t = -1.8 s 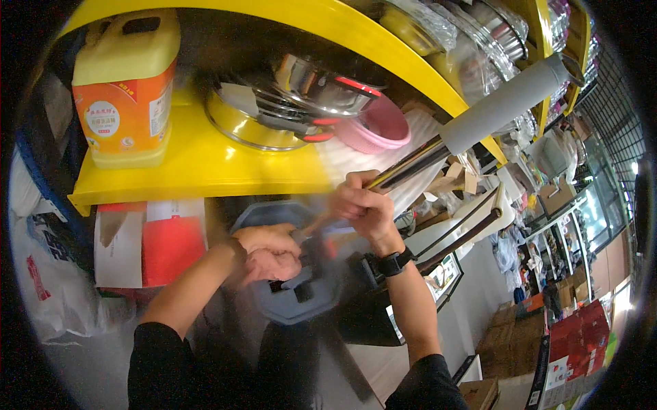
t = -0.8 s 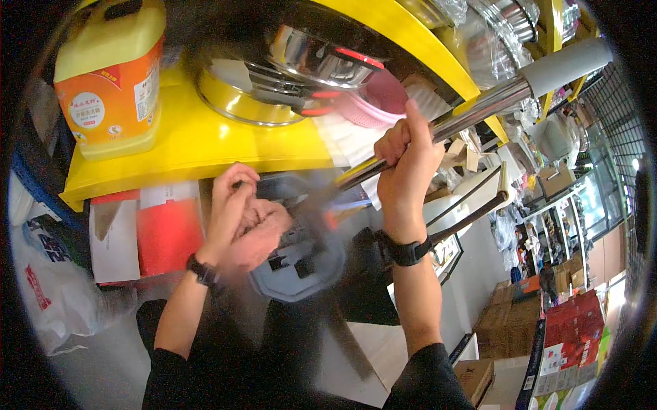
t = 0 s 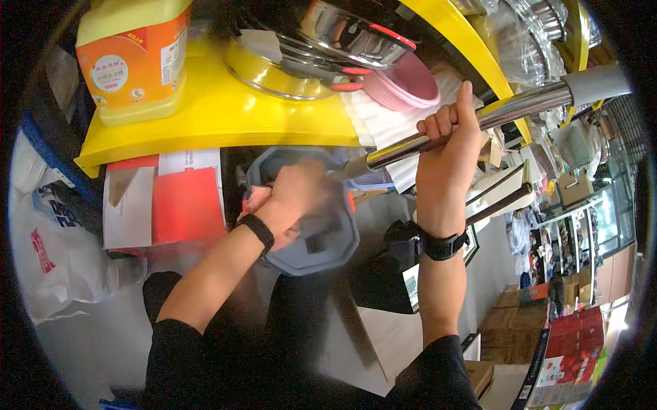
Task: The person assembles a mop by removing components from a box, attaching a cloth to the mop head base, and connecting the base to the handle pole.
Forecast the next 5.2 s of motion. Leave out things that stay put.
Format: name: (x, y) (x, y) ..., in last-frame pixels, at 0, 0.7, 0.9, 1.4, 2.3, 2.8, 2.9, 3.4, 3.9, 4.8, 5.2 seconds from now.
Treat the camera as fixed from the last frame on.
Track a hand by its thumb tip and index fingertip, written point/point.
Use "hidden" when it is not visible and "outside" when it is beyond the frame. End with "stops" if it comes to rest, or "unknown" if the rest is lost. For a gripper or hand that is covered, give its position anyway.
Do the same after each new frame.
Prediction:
steel mop pole with grey grip: (493, 115) (470, 93) (469, 99) (472, 102) (456, 107) (448, 109) (452, 113) (448, 120) (432, 102) (440, 120) (436, 111)
right hand: (473, 84)/(460, 124) (455, 93)/(439, 101) (451, 106)/(433, 106) (450, 95)/(433, 127) (400, 135)/(398, 147) (377, 124)/(379, 148) (373, 140)/(380, 154) (366, 133)/(356, 160) (348, 143)/(349, 139) (349, 172)/(340, 163) (354, 163)/(365, 152)

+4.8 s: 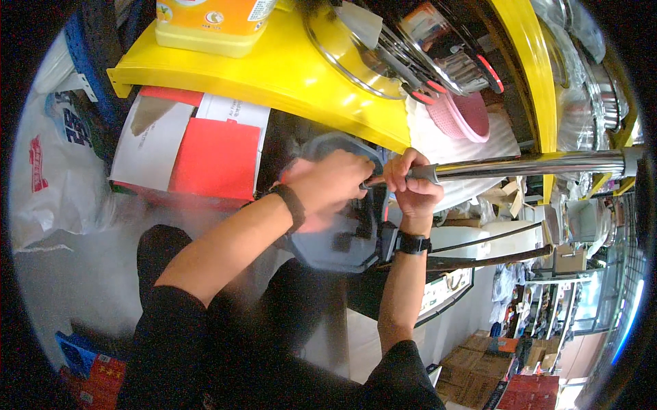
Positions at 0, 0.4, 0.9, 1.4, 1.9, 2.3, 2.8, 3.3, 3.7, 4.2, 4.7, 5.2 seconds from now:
steel mop pole with grey grip: (508, 166) (501, 155) (513, 172) (571, 220) (497, 265) (502, 246) (494, 215) (419, 234) (421, 242) (413, 242) (413, 234) (426, 232)
pink cloth: (308, 197) (308, 196) (306, 193) (304, 194) (303, 206) (292, 211) (291, 216) (285, 216) (283, 214) (281, 217) (272, 221) (279, 215)
left hand: (364, 190)/(363, 175) (360, 187)/(357, 176) (359, 188)/(359, 178) (362, 188)/(348, 174) (372, 189)/(360, 183) (379, 254)/(388, 231) (364, 246)/(378, 217) (358, 247)/(369, 213) (354, 247)/(358, 226) (359, 254)/(350, 230) (342, 249)/(332, 235) (351, 245)/(348, 222)
right hand: (413, 182)/(404, 170) (413, 174)/(423, 167) (385, 164)/(392, 173) (534, 203)/(531, 208) (379, 245)/(383, 245) (375, 240)/(382, 236) (383, 219)/(382, 220) (391, 219)/(396, 217) (416, 225)/(418, 230) (407, 223)/(407, 234) (396, 216)/(394, 222) (419, 213)/(423, 207)

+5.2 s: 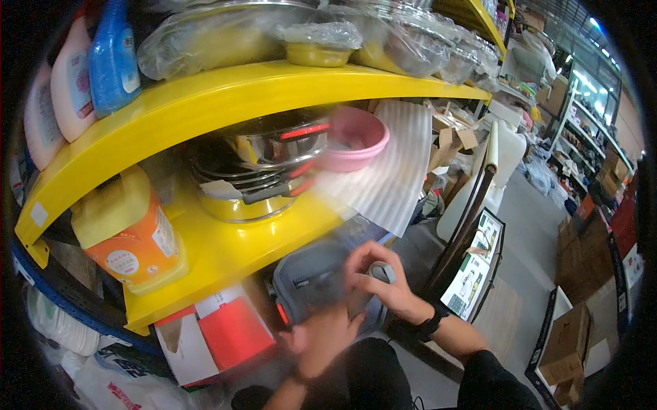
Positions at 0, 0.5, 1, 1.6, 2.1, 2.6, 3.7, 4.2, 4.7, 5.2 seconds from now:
steel mop pole with grey grip: (372, 282) (345, 286) (343, 280) hidden hidden hidden hidden hidden hidden hidden
pink cloth: (296, 338) (297, 338) (324, 329) (305, 327) (380, 284) (377, 281) hidden hidden hidden hidden
left hand: (360, 316)/(344, 304) (361, 312)/(341, 307) (326, 332)/(314, 319) (289, 318)/(277, 307) (395, 276)/(390, 263) (395, 298)/(403, 281) (458, 255)/(447, 239) (530, 292)/(506, 278) unknown
right hand: (353, 277)/(355, 269) (338, 300)/(358, 279) (332, 291)/(343, 280) (333, 299)/(322, 259) (383, 242)/(352, 230) (383, 289)/(367, 253) (336, 325)/(331, 303) (510, 376)/(489, 297) (597, 351)/(569, 337) unknown

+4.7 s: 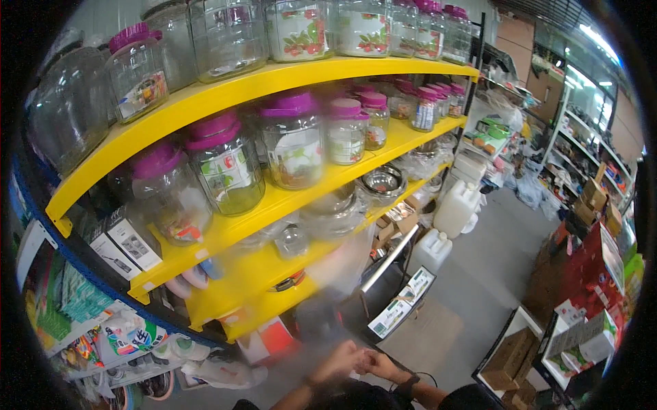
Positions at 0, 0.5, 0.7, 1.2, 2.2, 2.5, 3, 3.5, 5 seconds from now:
pink cloth: (359, 361) (331, 373) (331, 372) (363, 364) (380, 332) (357, 314) hidden hidden (421, 293)
platform trolley with white handle: (402, 305) (402, 305) (402, 305) (402, 305) (402, 305) (402, 305) (406, 305) (408, 307) (429, 317)
left hand: (368, 350)/(362, 354) (323, 361)/(323, 365) (318, 352)/(319, 358) (370, 352)/(368, 349) (352, 312)/(356, 313) (358, 282)/(356, 283) (371, 295)/(363, 298) (372, 311)/(365, 309) (424, 307)/(420, 305)
right hand: (360, 364)/(360, 356) (354, 365)/(351, 362) (357, 355)/(356, 348) (372, 369)/(369, 361) (409, 329)/(403, 324) (400, 333)/(398, 330) (412, 349)/(405, 344) (407, 336)/(407, 335) (434, 363)/(437, 367)

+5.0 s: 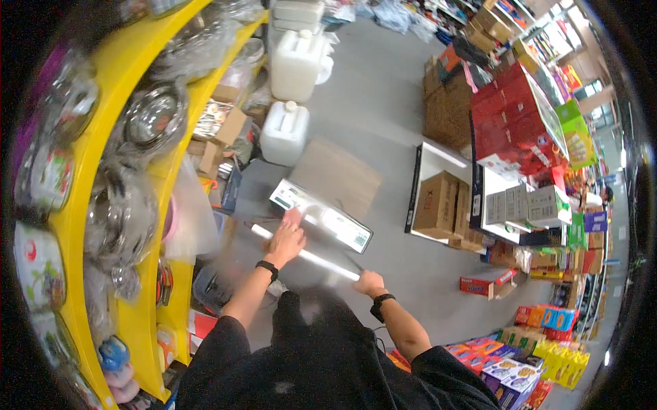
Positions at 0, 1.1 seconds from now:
pink cloth: (292, 218) (327, 237)
platform trolley with white handle: (322, 213) (349, 205)
left hand: (304, 236)/(298, 233) (341, 238)/(332, 242)
right hand: (356, 282)/(362, 281) (400, 263)/(399, 261)

